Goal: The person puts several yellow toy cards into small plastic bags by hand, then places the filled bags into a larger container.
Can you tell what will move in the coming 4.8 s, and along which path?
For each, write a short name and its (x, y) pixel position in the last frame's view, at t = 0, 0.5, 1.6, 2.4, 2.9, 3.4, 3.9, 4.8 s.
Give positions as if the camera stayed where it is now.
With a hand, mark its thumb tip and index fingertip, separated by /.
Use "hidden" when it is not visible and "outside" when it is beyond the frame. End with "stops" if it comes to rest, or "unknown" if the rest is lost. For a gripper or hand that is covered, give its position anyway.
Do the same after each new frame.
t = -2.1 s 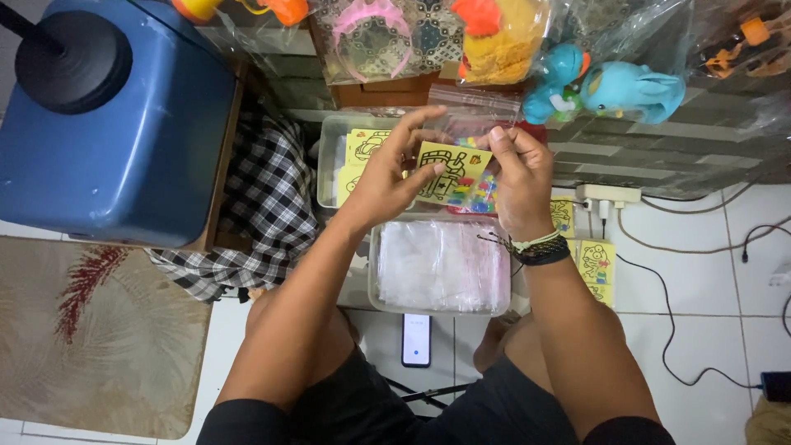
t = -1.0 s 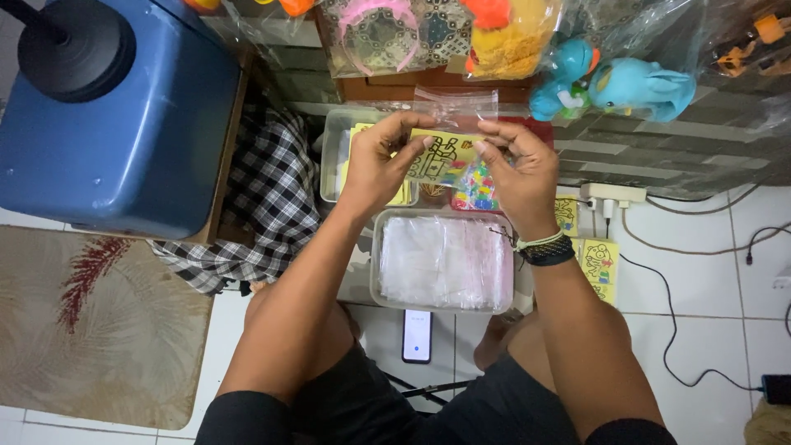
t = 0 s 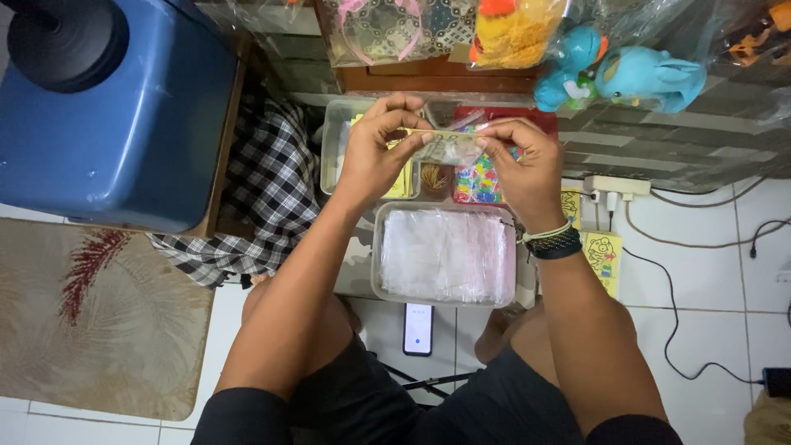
bagged yellow train card with colored pieces: (449, 146) (450, 156) (453, 148) (599, 162) (587, 237) (581, 273) stops
left hand: (430, 136)/(429, 128) (433, 148)/(434, 140) (432, 141)/(428, 134) (420, 236)/(426, 216) (416, 246)/(420, 225) (421, 250)/(416, 223) (413, 248)/(417, 224) (401, 233)/(401, 226)
right hand: (479, 136)/(477, 136) (487, 133)/(486, 133) (486, 148)/(490, 141) (623, 165)/(625, 166) unknown

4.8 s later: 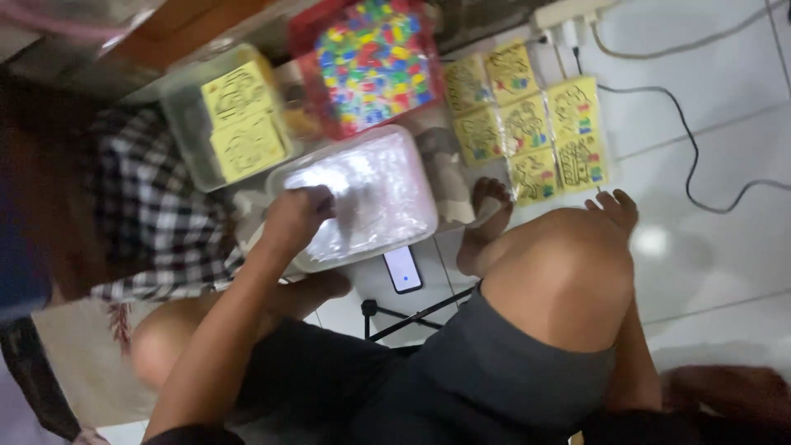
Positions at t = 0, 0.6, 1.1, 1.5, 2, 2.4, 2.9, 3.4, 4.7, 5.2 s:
yellow fish card: (248, 147) (248, 147) (248, 147) (248, 147) (248, 147) (248, 147) (248, 147) (248, 147) (247, 149) (255, 83)
small clear plastic bag: (346, 198) (280, 113) (244, 86) (265, 141) (274, 137) (262, 141) (252, 142) (93, 118) (85, 131) (159, 128)
thin wooden stick: hidden hidden (279, 123) (278, 145) (278, 169) (229, 139) (170, 125) (101, 108) (83, 117) (174, 127)
left hand: (330, 212)/(329, 204) (267, 171)/(258, 157) (239, 157)/(228, 141) (256, 171)/(249, 127) (263, 150)/(265, 132) (280, 166)/(275, 138) (275, 165)/(264, 142) (129, 139)/(91, 114) (110, 148)/(75, 118) (181, 150)/(156, 123)
right hand: (624, 194)/(618, 190) (308, 130)/(318, 54) (263, 93)/(272, 87) (262, 117)/(268, 111) (257, 110)/(267, 103) (263, 115)/(275, 108) (250, 117)/(257, 110) (277, 149)/(265, 142) (267, 140)/(257, 126) (286, 44)/(281, 21)

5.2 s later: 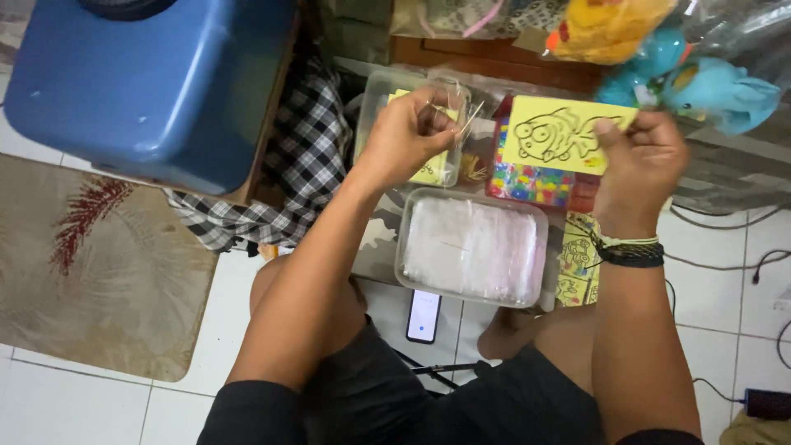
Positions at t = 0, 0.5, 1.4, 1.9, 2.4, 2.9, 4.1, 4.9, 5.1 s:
yellow fish card: (565, 136) (623, 122) (592, 140) (569, 153) (575, 148) (581, 145) (496, 180) (501, 171) (506, 171)
small clear plastic bag: (455, 114) (496, 159) (491, 169) (494, 188) (495, 189) (494, 181) (483, 170) (497, 155) (501, 150)
thin wooden stick: (470, 121) (503, 168) (508, 188) (509, 192) (510, 196) (510, 200) hidden hidden hidden
left hand: (454, 137)/(458, 110) (481, 181)/(494, 158) (494, 192)/(499, 172) (496, 181)/(500, 176) (492, 183)/(504, 169) (494, 177)/(502, 169) (486, 155)/(491, 134) (482, 173)/(487, 161) (479, 174)/(488, 163)
right hand: (601, 128)/(621, 118) (630, 115)/(649, 123) (596, 120)/(602, 113) (573, 130)/(576, 118) (580, 124)/(580, 104) (588, 124)/(591, 101) (512, 162)/(514, 145) (518, 156)/(524, 146) (525, 151)/(530, 146)

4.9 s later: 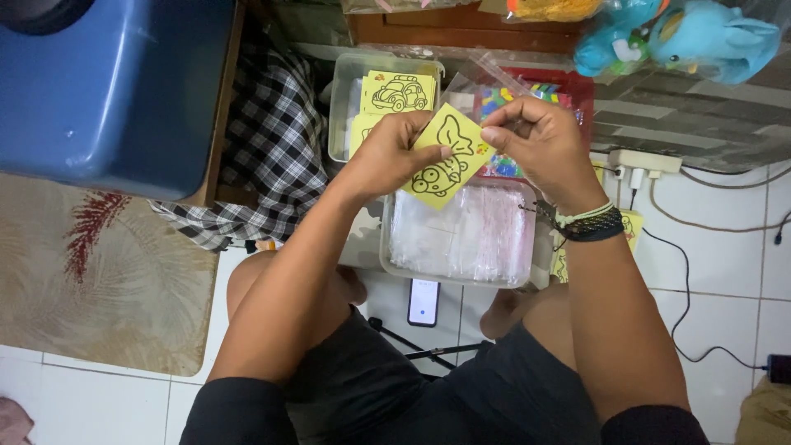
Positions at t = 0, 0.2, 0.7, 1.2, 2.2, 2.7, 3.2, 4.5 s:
yellow fish card: (445, 156) (450, 155) (434, 136) (425, 131) (456, 153) (461, 162) (459, 153) (449, 149)
small clear plastic bag: (460, 136) (464, 131) (449, 110) (440, 105) (475, 135) (477, 144) (475, 136) (457, 130)
small packet of colored pieces: hidden hidden hidden hidden (556, 97) (504, 131) (480, 144) (461, 158)
left hand: (445, 157)/(451, 144) (443, 158)/(452, 146) (415, 139)/(424, 128) (406, 134)/(414, 126) (437, 155)/(440, 151) (444, 163)/(452, 158) (447, 158)/(455, 146) (450, 120)/(454, 116)
right hand: (483, 135)/(489, 124) (491, 129)/(496, 123) (534, 105)/(529, 103) (530, 164)/(528, 144) (565, 93)/(570, 71) (510, 128)/(508, 114) (509, 113)/(504, 106) (485, 128)/(502, 93)

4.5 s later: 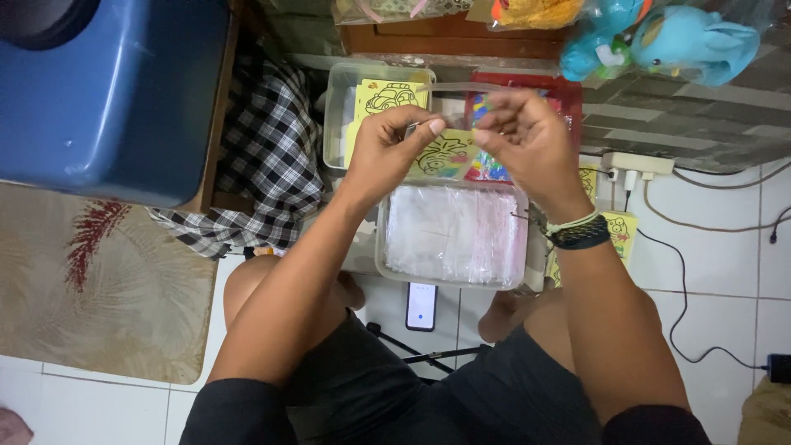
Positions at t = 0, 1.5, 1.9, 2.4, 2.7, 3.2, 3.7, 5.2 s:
yellow fish card: (442, 155) (444, 148) (441, 146) (442, 147) (446, 149) (454, 151) (469, 146) hidden
small clear plastic bag: (450, 136) (446, 141) (444, 139) (442, 146) (446, 149) (454, 151) (469, 146) hidden
small packet of colored pieces: (455, 163) (457, 163) (456, 157) (458, 158) (462, 160) (470, 170) (486, 166) hidden
left hand: (442, 127)/(447, 123) (437, 130)/(446, 109) (432, 129)/(442, 113) (432, 126)/(434, 115) (434, 130)/(433, 128) (428, 131)/(428, 124) (437, 126)/(432, 122) (416, 227)/(421, 205)
right hand: (477, 134)/(492, 100) (474, 130)/(477, 105) (478, 132)/(483, 111) (477, 133)/(479, 125) (478, 133)/(483, 127) (491, 122)/(496, 114) (504, 130)/(511, 129) unknown

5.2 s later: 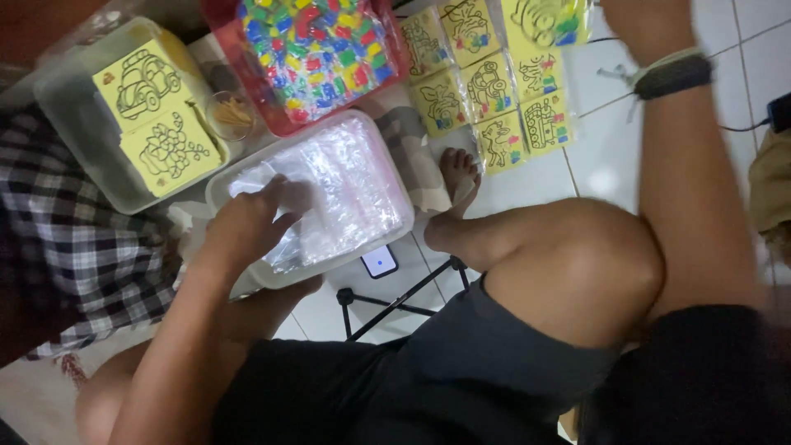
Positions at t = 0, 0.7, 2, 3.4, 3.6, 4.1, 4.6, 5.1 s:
small clear plastic bag: hidden hidden (164, 179) (139, 198) (135, 199) (125, 203) (126, 223) (155, 200)
thin wooden stick: hidden hidden (153, 235) hidden (89, 208) hidden hidden hidden
left hand: (291, 217)/(287, 185) (293, 237)/(284, 206) (138, 253)/(146, 246) (128, 218)/(103, 209) (100, 215)/(72, 224) (37, 219)/(65, 231) (188, 265)/outside (169, 226)/(173, 207)

